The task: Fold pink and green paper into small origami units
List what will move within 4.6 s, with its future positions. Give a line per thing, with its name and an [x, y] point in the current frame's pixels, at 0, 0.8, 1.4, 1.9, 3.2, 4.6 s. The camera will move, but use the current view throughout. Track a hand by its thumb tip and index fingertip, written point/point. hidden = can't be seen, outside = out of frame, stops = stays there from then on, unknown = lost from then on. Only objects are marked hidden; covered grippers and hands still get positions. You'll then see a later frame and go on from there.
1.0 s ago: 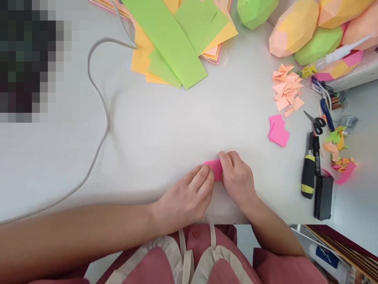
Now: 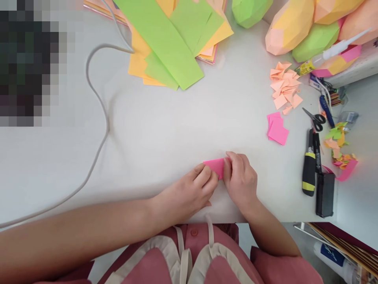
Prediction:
small pink paper: [216, 168] [215, 165] [219, 165] [224, 165] [220, 172] [229, 165]
left hand: [211, 199]/[213, 177] [209, 206]/[217, 176] [207, 185]/[209, 180] [219, 175]/[216, 181] [229, 182]/[219, 179] [246, 187]/[225, 176]
right hand: [231, 161]/[227, 154] [222, 166]/[224, 160] [230, 182]/[225, 179] [231, 177]/[225, 180] [242, 175]/[243, 178] [241, 177]/[237, 172]

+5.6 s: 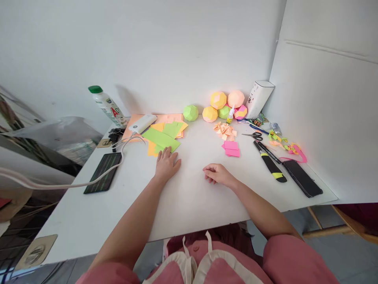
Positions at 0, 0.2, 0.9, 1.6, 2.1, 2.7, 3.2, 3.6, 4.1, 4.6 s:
small green paper: hidden hidden hidden hidden [177, 165] [210, 180] [217, 184] [214, 186] stops
long green paper strip: [161, 139] [162, 140] [164, 144] [163, 156] [160, 152] [159, 157] stops
wide green paper sheet: [171, 131] [172, 131] [173, 134] [171, 144] stops
long yellow paper sheet: [166, 139] [167, 139] [167, 141] [166, 151] stops
folded yellow paper: [158, 128] [159, 128] [158, 130] [154, 141] stops
left hand: [179, 159]/[179, 155] [179, 160]/[178, 155] [172, 158]/[170, 154] [177, 172]/[171, 167] [172, 161]/[173, 170] [213, 199]/[209, 198] [216, 208]/[215, 211] [214, 206]/[215, 206] [215, 203]/[214, 193] [214, 202]/[212, 191]
right hand: [204, 173]/[204, 172] [205, 173]/[204, 173] [205, 175]/[204, 175] [206, 176]/[203, 175] [205, 176]/[202, 174] [220, 183]/[219, 185] [222, 178]/[222, 170] [219, 179]/[219, 175] [219, 179]/[214, 177] [219, 180]/[211, 176]

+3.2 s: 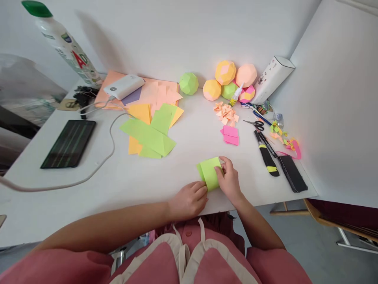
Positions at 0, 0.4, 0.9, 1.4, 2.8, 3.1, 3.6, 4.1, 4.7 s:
left hand: [206, 198]/[205, 199] [205, 195]/[206, 195] [207, 192]/[206, 182] [205, 191]/[205, 180] [204, 190]/[203, 178] stops
right hand: [217, 167]/[217, 159] [214, 167]/[213, 163] [213, 168]/[209, 165] [213, 169]/[206, 164] stops

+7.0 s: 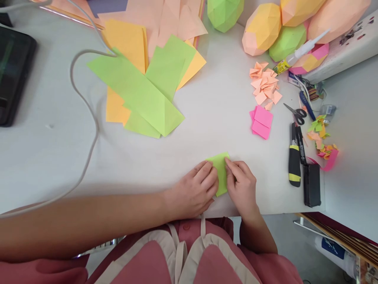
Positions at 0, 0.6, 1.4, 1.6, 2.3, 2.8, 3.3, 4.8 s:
left hand: [214, 198]/[217, 178] [199, 221]/[223, 185] [195, 222]/[222, 184] [192, 222]/[222, 189] [187, 222]/[221, 191] [189, 222]/[220, 192] [197, 223]/[219, 193] [204, 218]/[217, 201]
right hand: [232, 169]/[222, 158] [226, 173]/[224, 160] [230, 177]/[227, 165] [229, 178]/[228, 165] [224, 182]/[235, 166] [236, 190]/[237, 179] [230, 191]/[228, 182] [228, 187]/[240, 164]

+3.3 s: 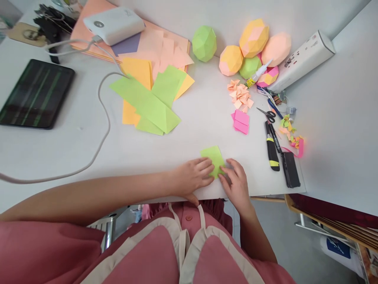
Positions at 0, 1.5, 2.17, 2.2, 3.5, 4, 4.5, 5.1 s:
small green paper: [213, 160] [215, 161] [214, 161] [214, 161] [212, 156] [213, 154] [208, 155] [208, 154]
left hand: [197, 205]/[214, 178] [203, 198]/[212, 184] [205, 192]/[207, 182] [206, 192]/[207, 181] [216, 170]/[212, 171] [209, 168]/[210, 171] [207, 175]/[204, 173] [207, 175]/[209, 168]
right hand: [221, 174]/[219, 168] [221, 175]/[228, 154] [227, 177]/[219, 175] [227, 177]/[219, 175] [225, 159]/[223, 160] [221, 151]/[218, 151] [217, 148]/[213, 148] [216, 149]/[213, 149]

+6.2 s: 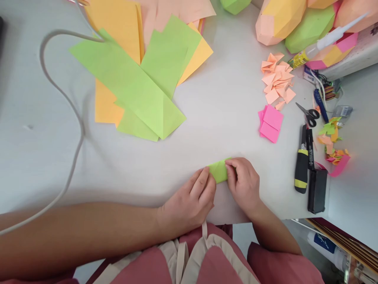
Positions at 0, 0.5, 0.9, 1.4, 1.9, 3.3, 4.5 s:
small green paper: [219, 171] [222, 170] [221, 169] [221, 170] [224, 167] [207, 199] [223, 193]
left hand: [216, 200]/[215, 183] [213, 200]/[216, 182] [215, 201]/[220, 180] [214, 202]/[220, 178] [208, 220]/[216, 181] [213, 197]/[204, 198] [210, 184]/[204, 182]
right hand: [230, 166]/[224, 164] [233, 167]/[229, 164] [233, 166]/[228, 163] [232, 166]/[228, 163] [224, 170]/[228, 161] [215, 186]/[210, 190] [236, 186]/[232, 191]

